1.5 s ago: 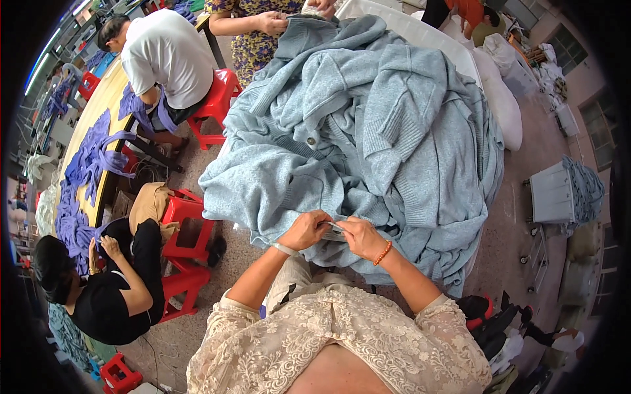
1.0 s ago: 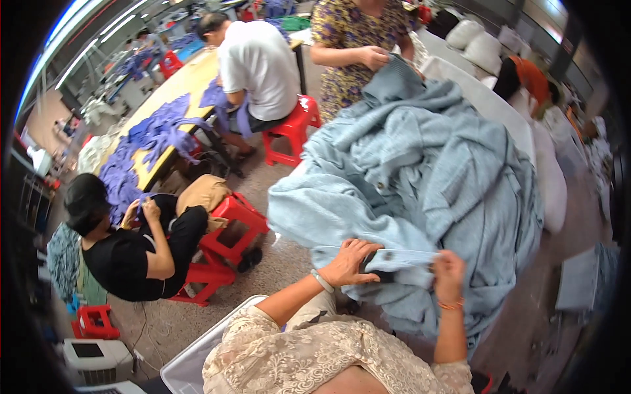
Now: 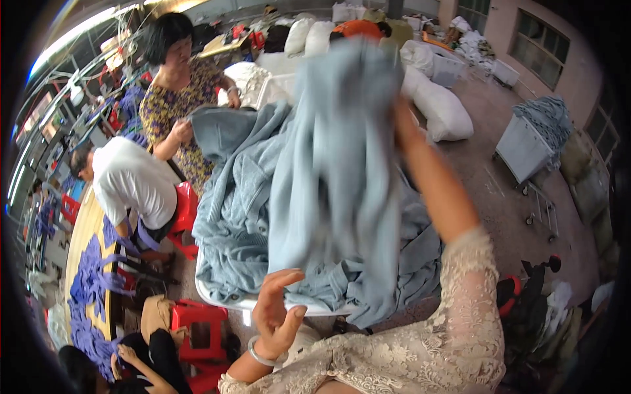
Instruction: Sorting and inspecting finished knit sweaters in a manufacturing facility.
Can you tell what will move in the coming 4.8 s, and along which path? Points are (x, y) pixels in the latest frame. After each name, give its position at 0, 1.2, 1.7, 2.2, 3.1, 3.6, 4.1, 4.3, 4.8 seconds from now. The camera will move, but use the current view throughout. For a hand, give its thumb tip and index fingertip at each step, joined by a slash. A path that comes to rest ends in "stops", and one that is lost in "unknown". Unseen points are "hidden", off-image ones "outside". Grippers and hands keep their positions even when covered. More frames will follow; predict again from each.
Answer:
light blue knit cardigan: (340, 167) (142, 201) hidden hidden hidden hidden hidden hidden hidden
left hand: (312, 311)/(304, 277) (96, 356)/(118, 295) (93, 350)/(89, 275) (111, 335)/(115, 333) (107, 373)/(106, 368) outside unknown
right hand: (381, 97)/(376, 88) (279, 248)/(273, 246) (228, 268)/(223, 269) (203, 286)/(201, 287) (179, 323)/(178, 324) (187, 335)/(188, 335) (212, 362)/(215, 357) (217, 370)/(219, 366) (226, 387)/(229, 382)

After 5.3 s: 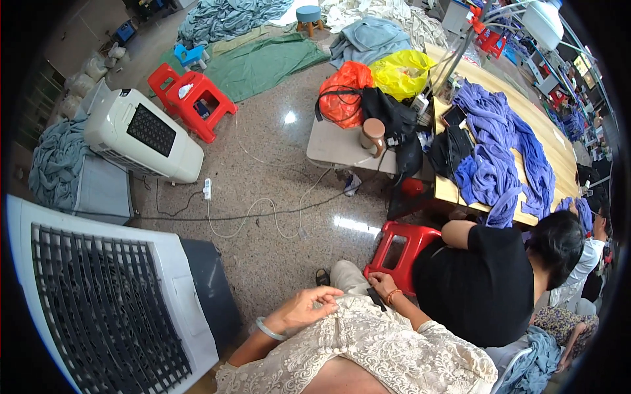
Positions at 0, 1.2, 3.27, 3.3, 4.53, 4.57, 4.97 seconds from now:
left hand: (335, 307)/(341, 294) (295, 178)/(302, 179) (299, 30)/(301, 33) (301, 27)/(304, 30) (375, 8)/(378, 11) (377, 8)/(381, 12) (406, 12)/(410, 16)
right hand: (370, 278)/(370, 276) (339, 214)/(340, 214) (368, 50)/(373, 51) (369, 50)/(373, 53) (354, 65)/(355, 71) (355, 65)/(356, 72) (411, 41)/(410, 46)

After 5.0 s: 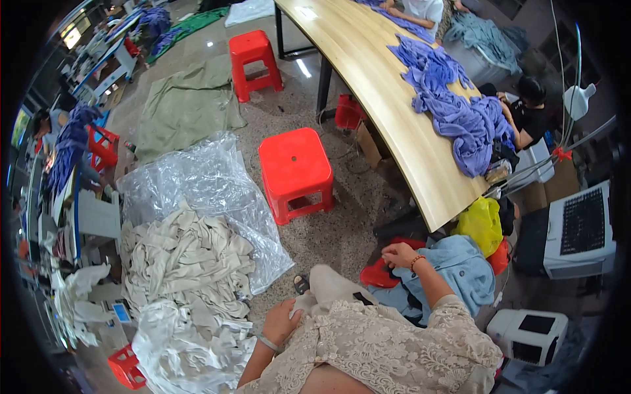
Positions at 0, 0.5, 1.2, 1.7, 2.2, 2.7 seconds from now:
left hand: (301, 312)/(294, 302) (264, 249)/(260, 239) (217, 181)/(223, 175) (192, 154)/(200, 151) (211, 119)/(216, 119) (236, 98)/(239, 102)
right hand: (387, 259)/(388, 255) (352, 236)/(354, 233) (290, 199)/(296, 198) (266, 148)/(271, 150) (295, 124)/(297, 127) (312, 131)/(316, 136)

